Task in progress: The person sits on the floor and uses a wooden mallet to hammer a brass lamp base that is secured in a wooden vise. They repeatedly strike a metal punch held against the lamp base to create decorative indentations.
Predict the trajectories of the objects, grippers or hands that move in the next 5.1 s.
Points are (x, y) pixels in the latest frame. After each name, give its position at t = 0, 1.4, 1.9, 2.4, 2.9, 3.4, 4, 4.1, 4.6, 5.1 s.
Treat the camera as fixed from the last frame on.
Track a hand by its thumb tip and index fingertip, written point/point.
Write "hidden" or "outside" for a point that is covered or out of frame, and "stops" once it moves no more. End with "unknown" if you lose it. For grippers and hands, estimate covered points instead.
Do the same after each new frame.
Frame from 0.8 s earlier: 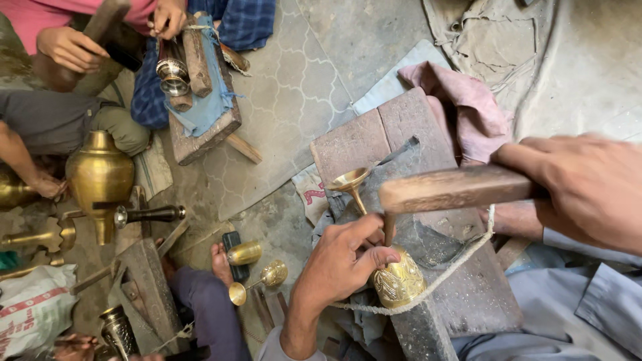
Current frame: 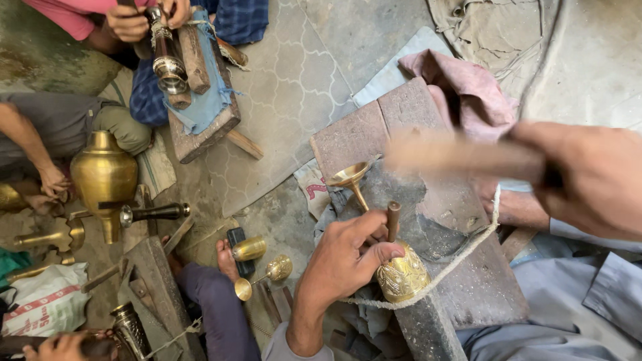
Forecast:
long wooden mallet stick: (517, 162) (536, 172) (532, 147) (536, 188) (558, 186) (552, 175) (557, 188) (583, 157) (604, 180) (536, 180)
metal punch: (392, 223) (395, 228) (403, 231) (407, 231) (405, 228) (420, 232) (425, 237) (429, 237) (382, 234) (391, 249)
left hand: (403, 248)/(385, 233) (407, 253)/(393, 235) (416, 251)/(403, 226) (420, 252)/(404, 229) (421, 250)/(407, 223) (426, 257)/(414, 230) (431, 262)/(417, 236) (432, 263)/(420, 237) (412, 246)/(398, 238) (413, 248)/(394, 247)
right hand: (526, 186)/(517, 144) (564, 174)/(535, 141) (526, 200)/(521, 147) (531, 217)/(539, 168) (573, 209)/(545, 166) (554, 213)/(540, 171) (565, 203)/(551, 168) (566, 206)/(554, 170) (604, 194)/(589, 151) (529, 196)/(513, 150)

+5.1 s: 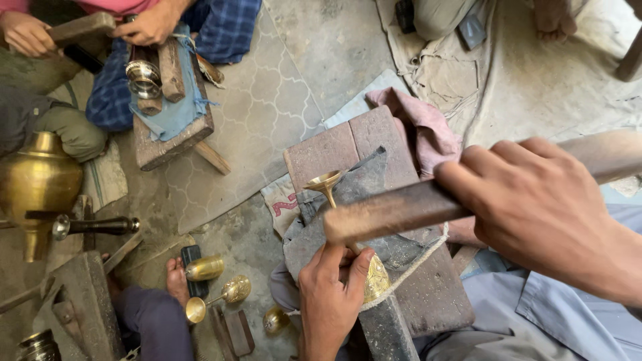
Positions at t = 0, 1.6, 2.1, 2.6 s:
long wooden mallet stick: (471, 191) (356, 234) (381, 252) (387, 249)
right hand: (466, 205)/(455, 165) (374, 220)/(348, 205) (389, 228)/(368, 213) (396, 236)/(373, 219)

